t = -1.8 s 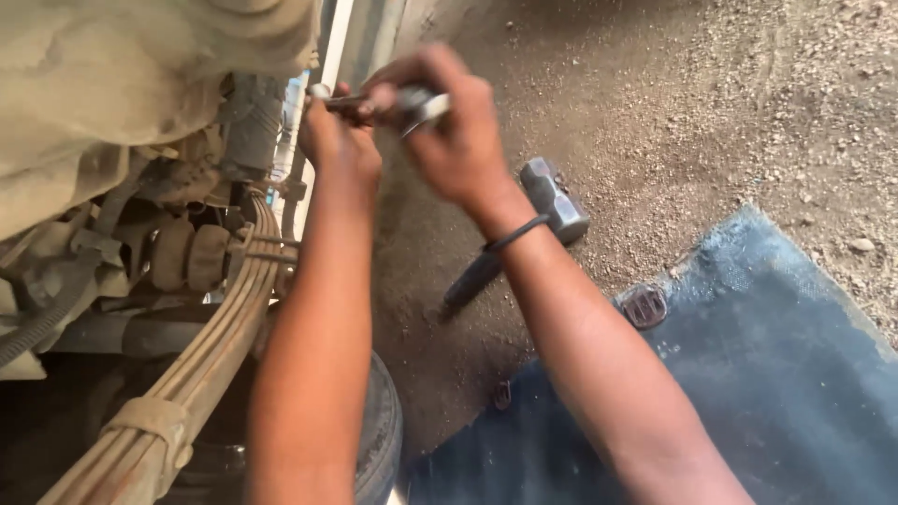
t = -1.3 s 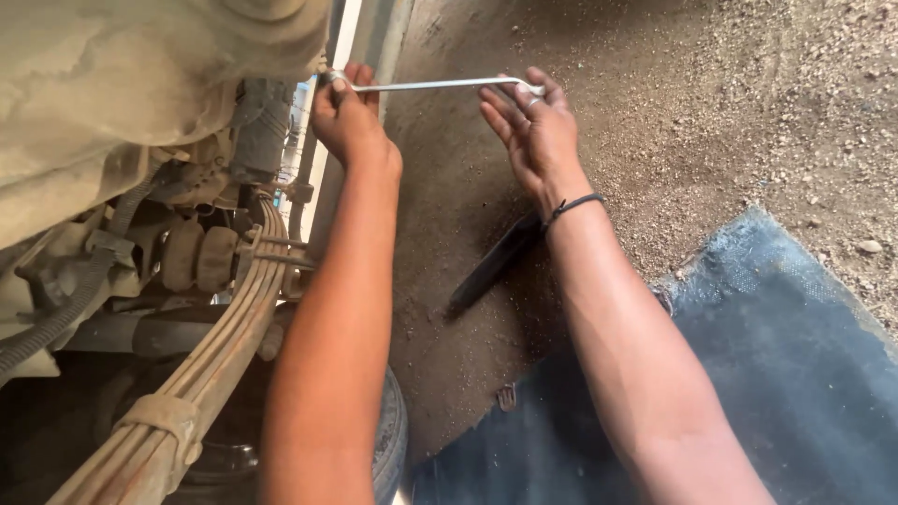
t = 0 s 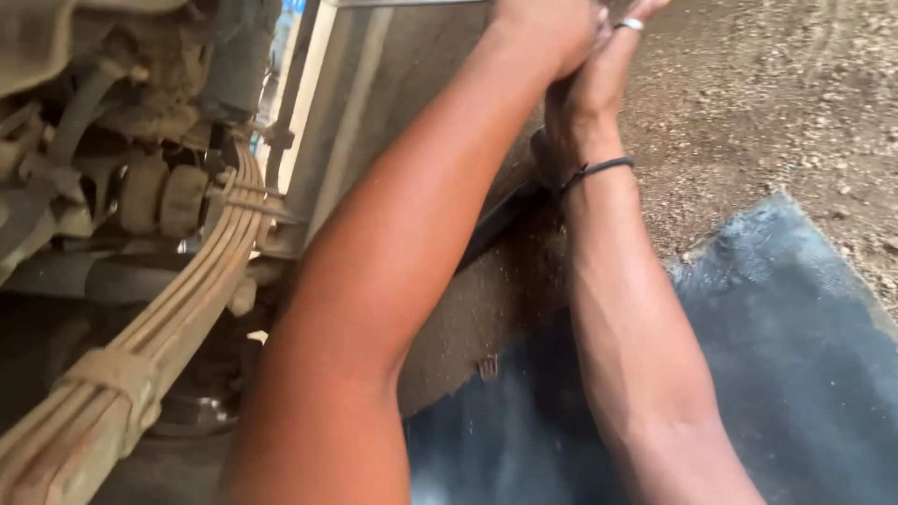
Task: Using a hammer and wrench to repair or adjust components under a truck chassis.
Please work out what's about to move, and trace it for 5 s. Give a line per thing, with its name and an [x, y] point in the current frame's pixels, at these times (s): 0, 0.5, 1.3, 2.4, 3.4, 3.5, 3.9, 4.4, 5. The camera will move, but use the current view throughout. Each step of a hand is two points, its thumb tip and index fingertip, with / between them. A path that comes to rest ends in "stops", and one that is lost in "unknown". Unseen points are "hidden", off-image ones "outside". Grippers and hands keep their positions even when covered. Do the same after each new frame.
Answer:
silver offset ring wrench: [449, 3] outside [318, 31] outside outside outside [288, 34] [290, 33] [323, 113]
left hand: [589, 24]/[574, 21] outside [265, 56]/[264, 44] outside outside/[482, 0] outside/[395, 30] [175, 79]/[233, 42] outside [303, 14]/[317, 21]
right hand: outside outside [277, 102]/[294, 45] outside outside outside [236, 136]/[205, 44] [280, 119]/[259, 86] [336, 106]/[329, 77]

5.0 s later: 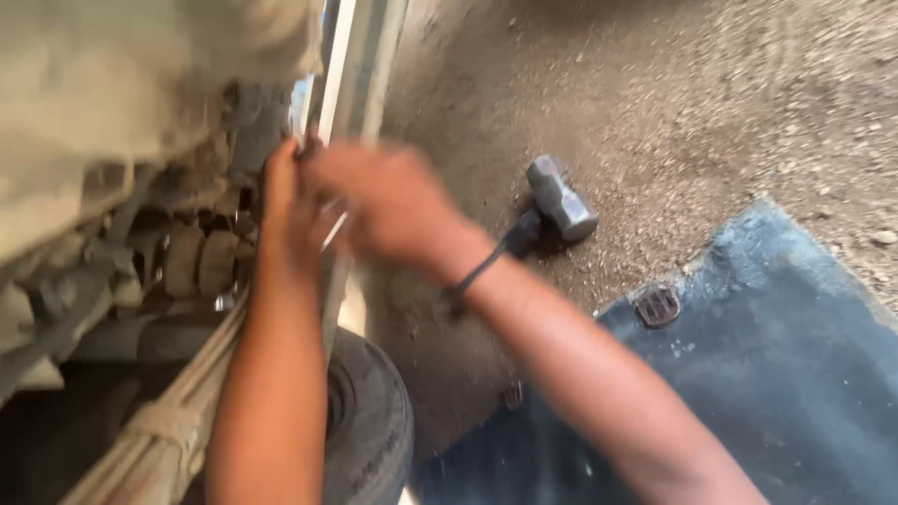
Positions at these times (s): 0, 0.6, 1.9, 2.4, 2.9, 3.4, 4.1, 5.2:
silver offset ring wrench: [323, 189] [418, 91] [408, 96] [419, 77] [409, 77] [352, 112] [311, 136] [399, 75]
left hand: [300, 103]/[312, 107] [338, 85]/[335, 65] [313, 82]/[339, 84] [349, 102]/[329, 60] [488, 94]/[489, 23] [403, 112]/[377, 136] [286, 146]/[329, 124] [312, 72]/[311, 57]
right hand: [332, 188]/[324, 166] [510, 61]/[523, 54] [511, 79]/[500, 84] [533, 53]/[516, 50] [561, 45]/[561, 1] [478, 75]/[455, 41] [280, 191]/[301, 141] [509, 61]/[504, 55]

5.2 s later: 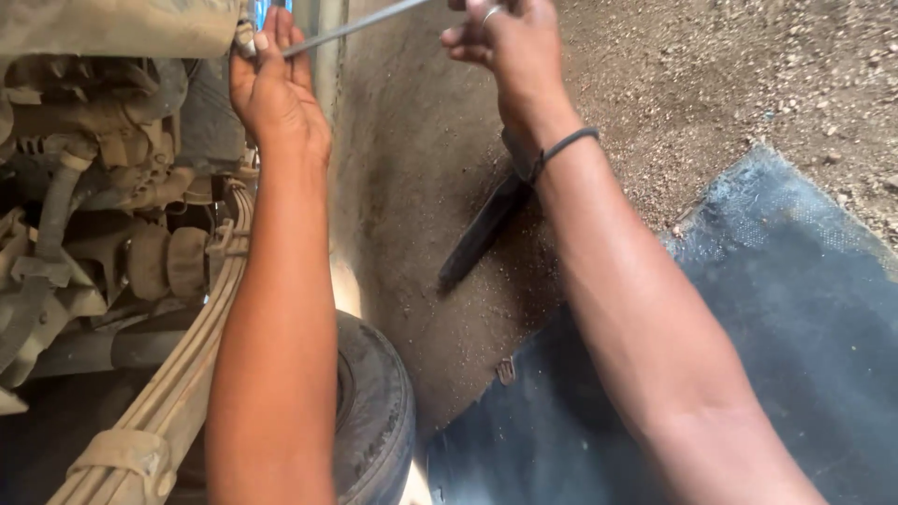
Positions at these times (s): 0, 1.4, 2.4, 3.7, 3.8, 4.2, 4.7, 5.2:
silver offset ring wrench: [358, 24] [236, 140] [209, 86] [363, 15] [362, 11] [384, 26] [235, 68] [326, 104]
left hand: [259, 30]/[257, 11] [236, 15]/[251, 21] [256, 30]/[267, 28] [273, 45]/[267, 31] [265, 44]/[263, 30] [254, 33]/[270, 15] [251, 15]/[271, 1] [261, 64]/[286, 68]
right hand: outside [210, 245]/[187, 188] [237, 136]/[201, 108] [469, 13]/outside outside outside [180, 322]/[191, 304] [304, 177]/[331, 140]

